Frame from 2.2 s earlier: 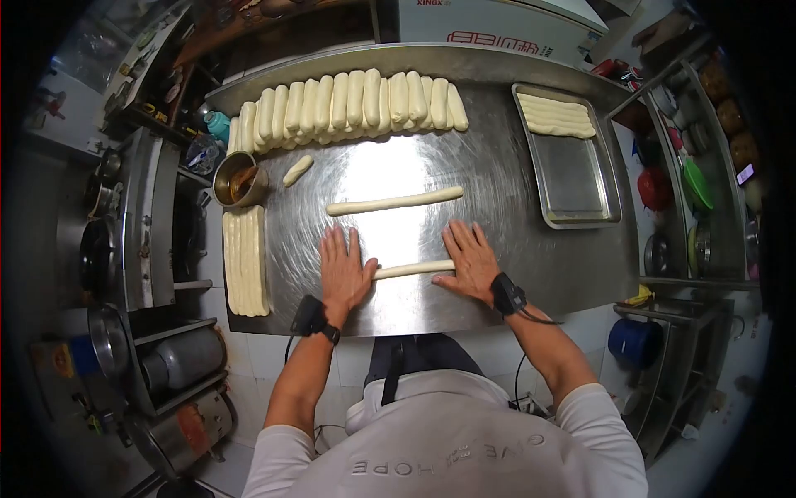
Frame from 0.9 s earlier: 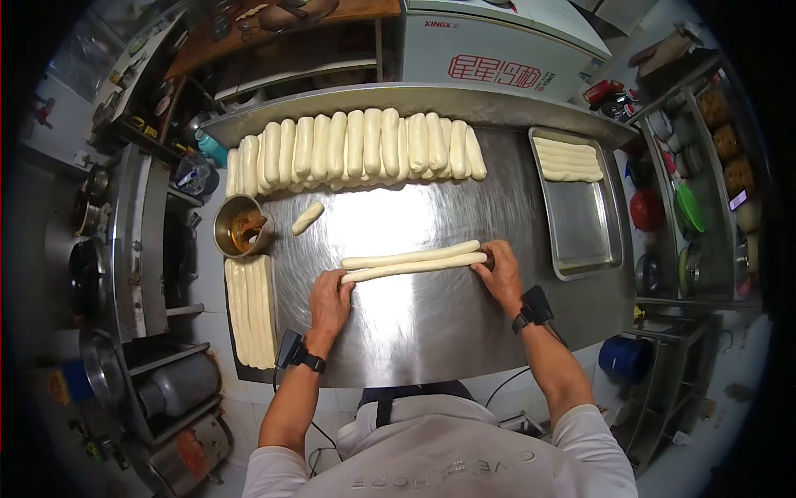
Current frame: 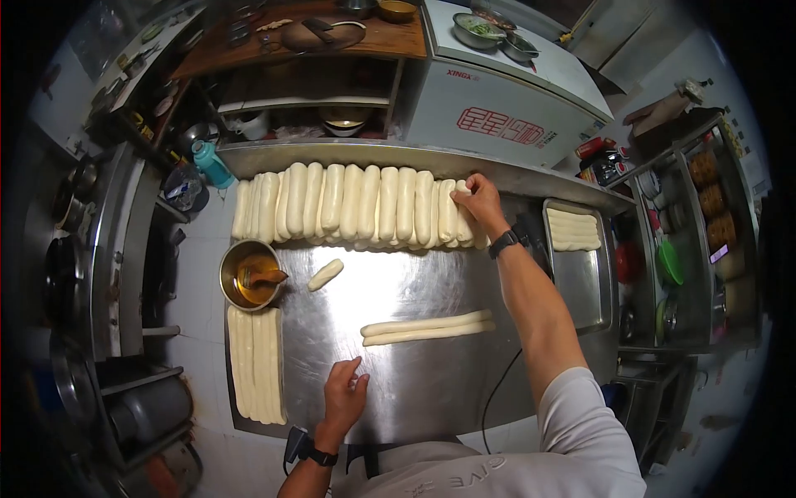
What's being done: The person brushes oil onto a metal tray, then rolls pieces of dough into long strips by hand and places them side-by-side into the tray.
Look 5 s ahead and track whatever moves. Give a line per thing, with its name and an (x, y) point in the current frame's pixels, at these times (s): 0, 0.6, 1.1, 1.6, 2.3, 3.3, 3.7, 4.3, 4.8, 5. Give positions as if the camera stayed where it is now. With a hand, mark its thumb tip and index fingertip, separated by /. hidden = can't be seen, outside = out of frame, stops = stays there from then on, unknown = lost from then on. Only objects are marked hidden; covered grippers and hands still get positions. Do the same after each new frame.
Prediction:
pale dough strip: (464, 213) (456, 397) (461, 419) (449, 411) (440, 401) (431, 340) stops
pale dough strip: (424, 207) (424, 207) (424, 207) (424, 207) (424, 207) (424, 207) (424, 207) (447, 211) (462, 403) (455, 416)
left hand: (367, 380)/(360, 359) (430, 411)/(436, 385) (492, 453)/(484, 420) (458, 438)/(446, 411) (423, 416)/(414, 388) (378, 355)/(373, 345) (375, 346)/(371, 342) (373, 368)/(362, 351) (440, 417)/(452, 396) (446, 429)/(453, 405)
right hand: (452, 191)/(465, 188) (488, 400)/(491, 389) (456, 446)/(461, 418) (455, 447)/(463, 412) (466, 423)/(479, 388) (487, 339)/(492, 328) (491, 320)/(499, 309) (442, 203)/(456, 195) (484, 408)/(487, 394) (477, 423)/(482, 408)

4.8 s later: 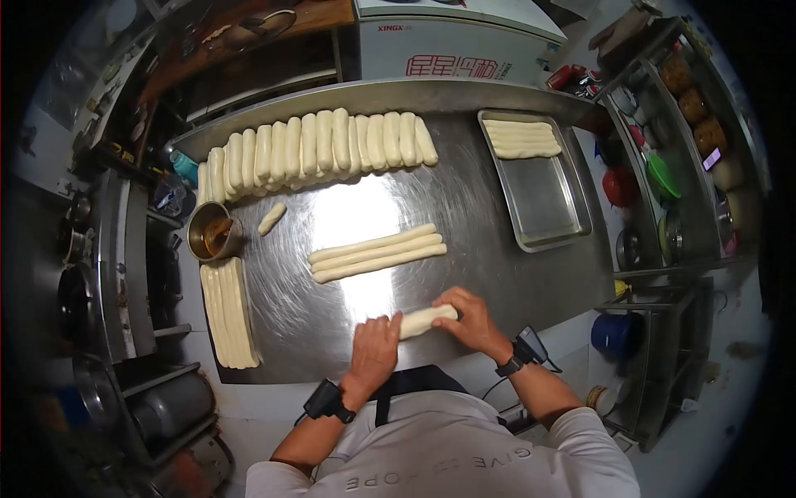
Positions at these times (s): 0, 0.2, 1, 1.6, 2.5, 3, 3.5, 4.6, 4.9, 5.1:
pale dough strip: (417, 322) (424, 345) (417, 327) (406, 329) (387, 271) (383, 274) stops
pale dough strip: hidden hidden hidden hidden hidden hidden hidden (382, 274) (436, 341) (435, 347)
left hand: (390, 337)/(397, 312) (410, 356)/(410, 327) (417, 329)/(391, 302) (383, 339)/(367, 309) (336, 296)/(330, 288) (322, 287)/(304, 271) (325, 276)/(309, 263) (384, 288)/(367, 254) (422, 351)/(426, 330) (445, 367)/(421, 335)
right hand: (435, 323)/(435, 307) (447, 349)/(448, 331) (417, 344)/(424, 299) (428, 344)/(433, 302) (442, 277)/(443, 266) (447, 256)/(455, 243) (437, 234)/(441, 228) (385, 280)/(385, 261) (451, 346)/(454, 328) (447, 364)/(447, 345)

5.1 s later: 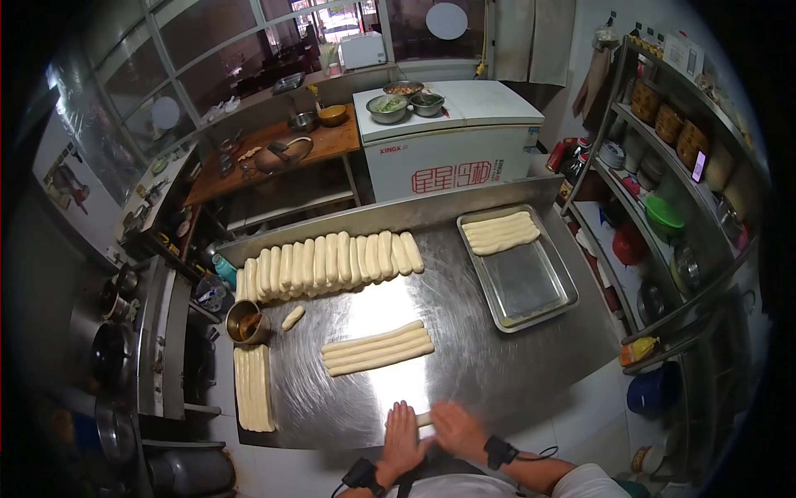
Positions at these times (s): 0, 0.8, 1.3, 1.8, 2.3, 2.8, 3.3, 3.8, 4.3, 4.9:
pale dough strip: (373, 337) (373, 337) (373, 337) (373, 337) (373, 337) (373, 337) (373, 337) (372, 338) (373, 336) (452, 308)
pale dough strip: (376, 346) (376, 346) (376, 346) (376, 346) (376, 346) (376, 346) (376, 346) (374, 347) (375, 345) (454, 318)
pale dough strip: (378, 355) (378, 355) (378, 355) (378, 355) (378, 355) (378, 355) (378, 355) (378, 355) (377, 354) (456, 329)
pale dough strip: (381, 364) (381, 364) (381, 364) (381, 364) (381, 364) (381, 364) (381, 364) (380, 363) (380, 362) (458, 338)
pale dough strip: (423, 420) (417, 409) (411, 430) (405, 422) (395, 393) (384, 372) (384, 373) (385, 372) (384, 372) (460, 349)
left hand: (432, 437)/(409, 409) (406, 406)/(392, 383) (392, 451)/(378, 427) (378, 436)/(357, 413) (349, 402)/(345, 392) (332, 382)/(329, 372) (328, 371)/(317, 361) (336, 362)/(325, 350) (330, 352)/(328, 353) (404, 322)/(398, 327)
right hand: (435, 435)/(434, 418) (425, 433)/(429, 394) (442, 448)/(443, 413) (438, 437)/(440, 399) (443, 386)/(441, 374) (431, 356)/(436, 343) (424, 339)/(432, 334) (420, 329)/(429, 332) (412, 328)/(424, 325) (495, 301)/(504, 294)

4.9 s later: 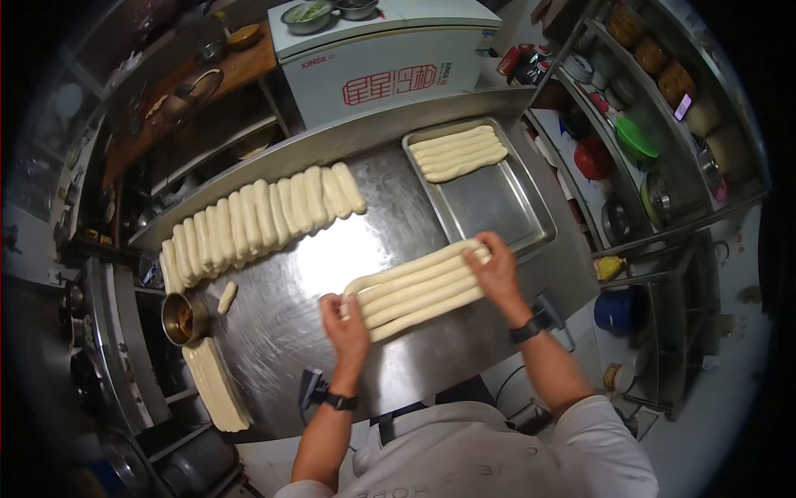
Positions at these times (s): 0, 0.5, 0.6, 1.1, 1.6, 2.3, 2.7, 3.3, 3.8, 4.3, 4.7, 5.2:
pale dough strip: (410, 268) (492, 189) (501, 186) (485, 169) (472, 173) stops
pale dough strip: (414, 280) (494, 200) (503, 196) (487, 177) (476, 180) stops
pale dough strip: (418, 293) (495, 209) (504, 205) (488, 187) (479, 187) stops
pale dough strip: (422, 304) (497, 219) (505, 214) (490, 196) (482, 195) stops
pale dough strip: (425, 315) (499, 229) (505, 224) (492, 206) (487, 202) stops
pale dough strip: (350, 187) (350, 187) (350, 187) (350, 187) (350, 187) (350, 187) (343, 189) (289, 277) (349, 347) (337, 332) (333, 318) (333, 332)
left hand: (351, 295)/(346, 301) (469, 221)/(455, 206) (482, 225)/(469, 198) (489, 207)/(457, 179) (489, 197)/(456, 174) (451, 291)/(435, 268) (317, 371)/(306, 357) (287, 343)/(255, 327) (349, 368)/(325, 341) (357, 342)/(327, 311) (321, 313)/(298, 288) (314, 343)/(292, 316)
right hand: (463, 251)/(474, 240) (525, 199)/(529, 184) (531, 211)/(531, 198) (509, 199)/(509, 174) (487, 181)/(488, 156) (468, 209)/(471, 184) (323, 179)/(330, 173) (272, 289)/(270, 259) (363, 355)/(359, 336) (340, 349)/(329, 312) (328, 335)/(328, 288) (350, 348)/(348, 304)

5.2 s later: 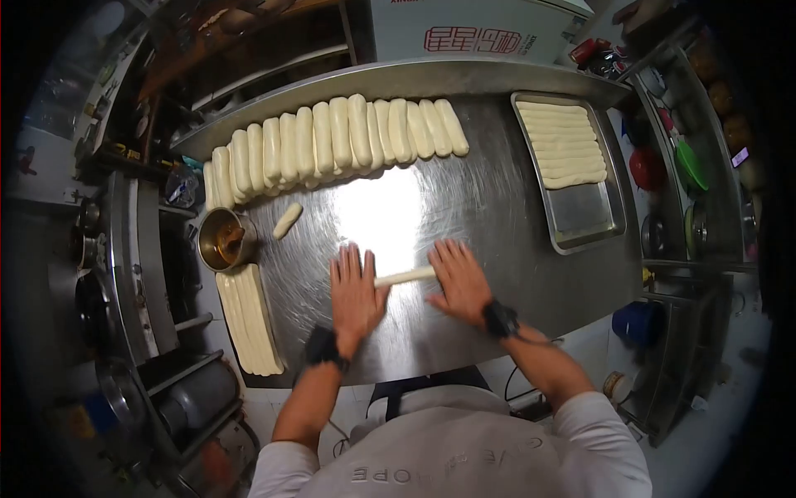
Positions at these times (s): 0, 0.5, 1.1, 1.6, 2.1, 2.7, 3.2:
pale dough strip: (404, 276) (399, 257) (399, 242) (398, 240) (392, 239) stops
pale dough strip: (399, 129) (399, 129) (399, 129) (399, 129) (374, 132) (445, 330) (427, 292)
left hand: (387, 286)/(367, 252) (411, 264)/(385, 229) (371, 236)/(343, 207) (362, 235)/(331, 208) (359, 306)/(338, 275) (423, 347)/(431, 321) (452, 291)/(418, 260)
right hand: (426, 296)/(434, 249) (404, 293)/(406, 244) (417, 241)/(427, 198) (407, 205)/(413, 176) (343, 119)/(359, 108) (466, 336)/(469, 324) (427, 321)/(427, 278)

